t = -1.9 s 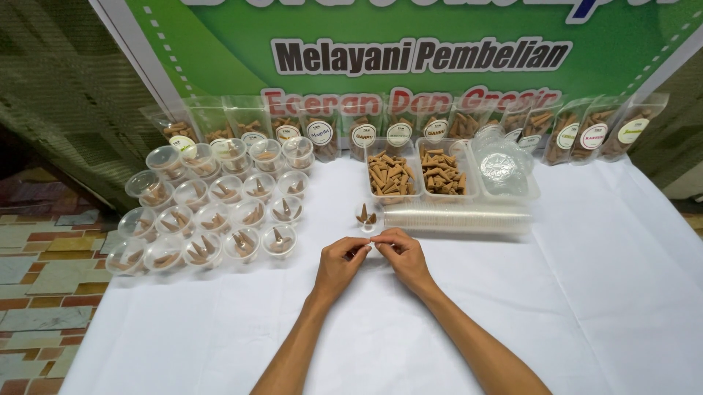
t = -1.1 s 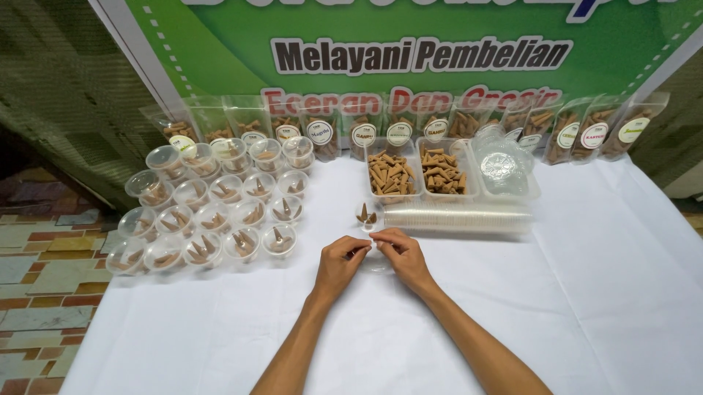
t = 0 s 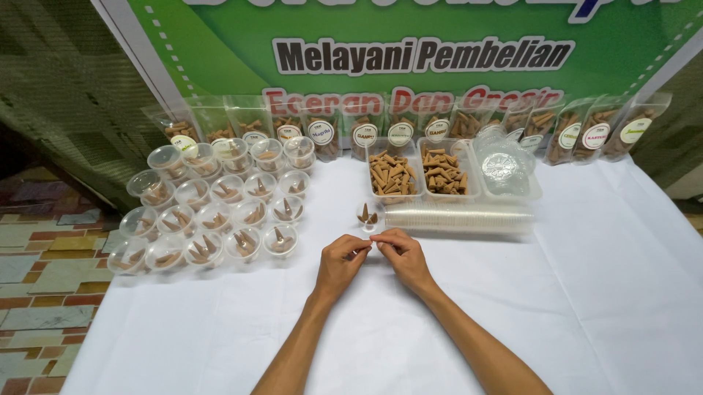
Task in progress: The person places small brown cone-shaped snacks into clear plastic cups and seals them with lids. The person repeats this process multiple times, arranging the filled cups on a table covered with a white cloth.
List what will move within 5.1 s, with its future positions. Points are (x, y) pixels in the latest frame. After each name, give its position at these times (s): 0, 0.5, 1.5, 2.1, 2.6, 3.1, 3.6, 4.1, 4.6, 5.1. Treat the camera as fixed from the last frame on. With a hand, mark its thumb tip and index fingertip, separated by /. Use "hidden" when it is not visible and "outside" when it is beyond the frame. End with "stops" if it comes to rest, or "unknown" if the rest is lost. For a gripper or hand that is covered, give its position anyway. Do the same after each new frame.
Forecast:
clear plastic cup with several brown cones: (368, 216) (368, 216) (368, 216) (368, 216) (368, 216) (368, 216) (369, 218) (368, 227) (370, 239) (368, 239)
clear round plastic lid: (375, 252) (375, 248) (374, 250) (375, 251) (374, 250) (375, 250) (394, 240) (397, 230) (379, 231) (368, 234)
left hand: (368, 249)/(372, 243) (371, 247)/(368, 240) (370, 248)/(369, 244) (373, 249)/(372, 241) (369, 248)/(370, 245) (372, 249)/(371, 245) (365, 243)/(367, 220) (361, 242)/(361, 234) (373, 251)/(365, 243) (371, 251)/(360, 237)
right hand: (378, 244)/(371, 239) (378, 242)/(377, 236) (376, 244)/(375, 238) (378, 244)/(373, 238) (376, 246)/(374, 242) (377, 244)/(375, 240) (404, 224)/(406, 221) (408, 227)/(408, 223) (383, 237)/(375, 222) (373, 245)/(366, 225)

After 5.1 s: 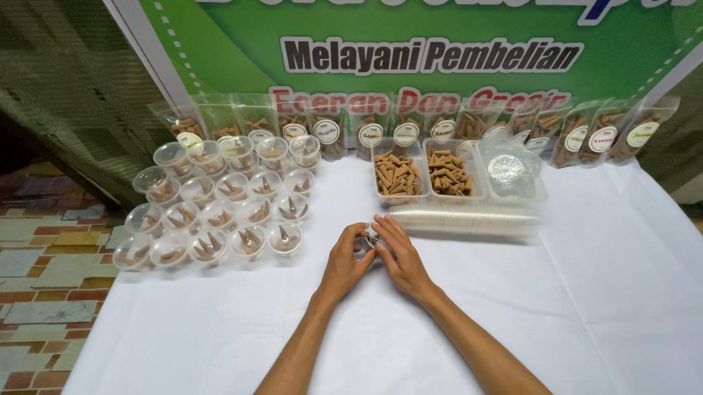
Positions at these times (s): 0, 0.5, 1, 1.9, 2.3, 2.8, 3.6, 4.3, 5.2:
left hand: (376, 251)/(365, 237) (377, 250)/(364, 234) (374, 249)/(365, 225) (374, 246)/(362, 221) (378, 247)/(365, 222) (377, 247)/(366, 223) (380, 254)/(367, 219) (367, 240)/(366, 219) (361, 237)/(369, 220)
right hand: (378, 246)/(371, 225) (375, 248)/(368, 228) (373, 250)/(366, 229) (384, 241)/(386, 214) (383, 239)/(388, 213) (394, 234)/(384, 215) (383, 239)/(387, 217) (382, 240)/(385, 224) (384, 242)/(377, 227)

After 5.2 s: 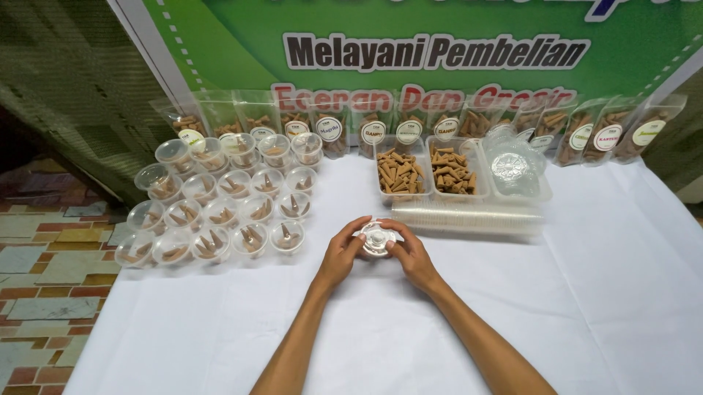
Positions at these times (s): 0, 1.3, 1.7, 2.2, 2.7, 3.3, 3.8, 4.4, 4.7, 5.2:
clear plastic cup with several brown cones: (377, 240) (376, 240) (375, 241) (376, 248) (376, 237) (375, 240) (378, 245) (346, 215) (247, 185) (190, 178)
clear round plastic lid: (377, 237) (376, 237) (375, 236) (376, 242) (376, 232) (375, 237) (378, 242) (345, 210) (247, 180) (188, 173)
left hand: (363, 235)/(371, 218) (366, 240)/(368, 219) (364, 237)/(367, 224) (366, 239)/(372, 227) (367, 239)/(367, 220) (360, 237)/(365, 227) (363, 240)/(369, 231) (326, 210)/(332, 200) (223, 188)/(223, 185) (194, 203)/(182, 186)
right hand: (387, 240)/(380, 225) (373, 254)/(379, 226) (378, 247)/(381, 231) (381, 245)/(376, 234) (386, 241)/(381, 222) (378, 251)/(377, 224) (374, 261)/(374, 227) (343, 231)/(345, 196) (242, 203)/(244, 170) (194, 194)/(186, 163)

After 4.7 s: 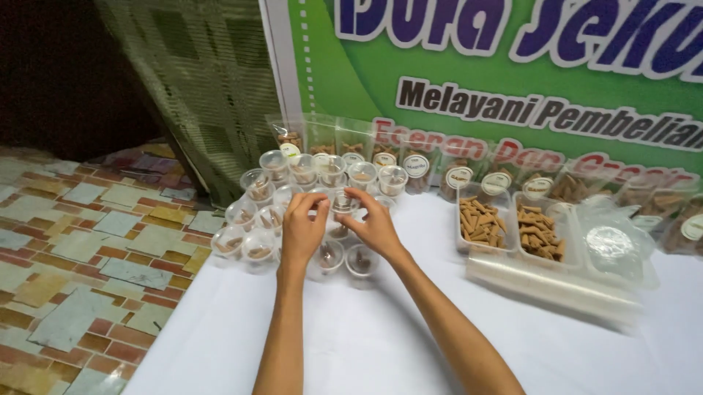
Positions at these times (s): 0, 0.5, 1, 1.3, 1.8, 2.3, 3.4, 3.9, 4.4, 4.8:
clear plastic cup with several brown cones: (344, 203) (291, 186) stops
clear round plastic lid: (344, 199) (290, 182) stops
clear plastic cup: hidden hidden hidden hidden hidden (486, 272) (480, 266) (478, 265) (456, 260) (449, 259)
left hand: (325, 202)/(325, 198) (292, 209)/(285, 192) (295, 212)/(284, 191) (297, 212)/(285, 191) (405, 238)/(409, 226) (489, 273)/(491, 263) (476, 275)/(484, 253) (475, 273)/(481, 254) (453, 268)/(455, 247) (445, 268)/(444, 243)
right hand: (336, 218)/(344, 189) (290, 201)/(290, 172) (290, 198)/(290, 171) (290, 201)/(292, 171) (406, 235)/(405, 215) (491, 297)/(495, 269) (478, 296)/(500, 264) (478, 295)/(500, 264) (481, 294)/(504, 264) (482, 294)/(506, 265)

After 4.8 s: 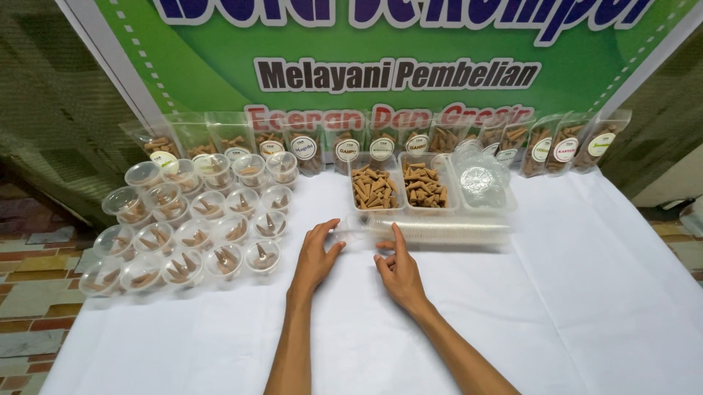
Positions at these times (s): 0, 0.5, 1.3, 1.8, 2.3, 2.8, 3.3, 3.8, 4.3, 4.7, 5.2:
small brown cone: hidden hidden hidden hidden hidden (350, 196) (342, 225) stops
right hand: (380, 258)/(396, 226) (374, 261)/(383, 230) (362, 201)/(361, 196) (351, 193)/(358, 199) (351, 193)/(359, 198) (357, 205)/(355, 193) (349, 228)/(348, 225) (348, 229)/(347, 228) (348, 230)/(347, 228) (349, 219)/(345, 216) (355, 203)/(356, 203)

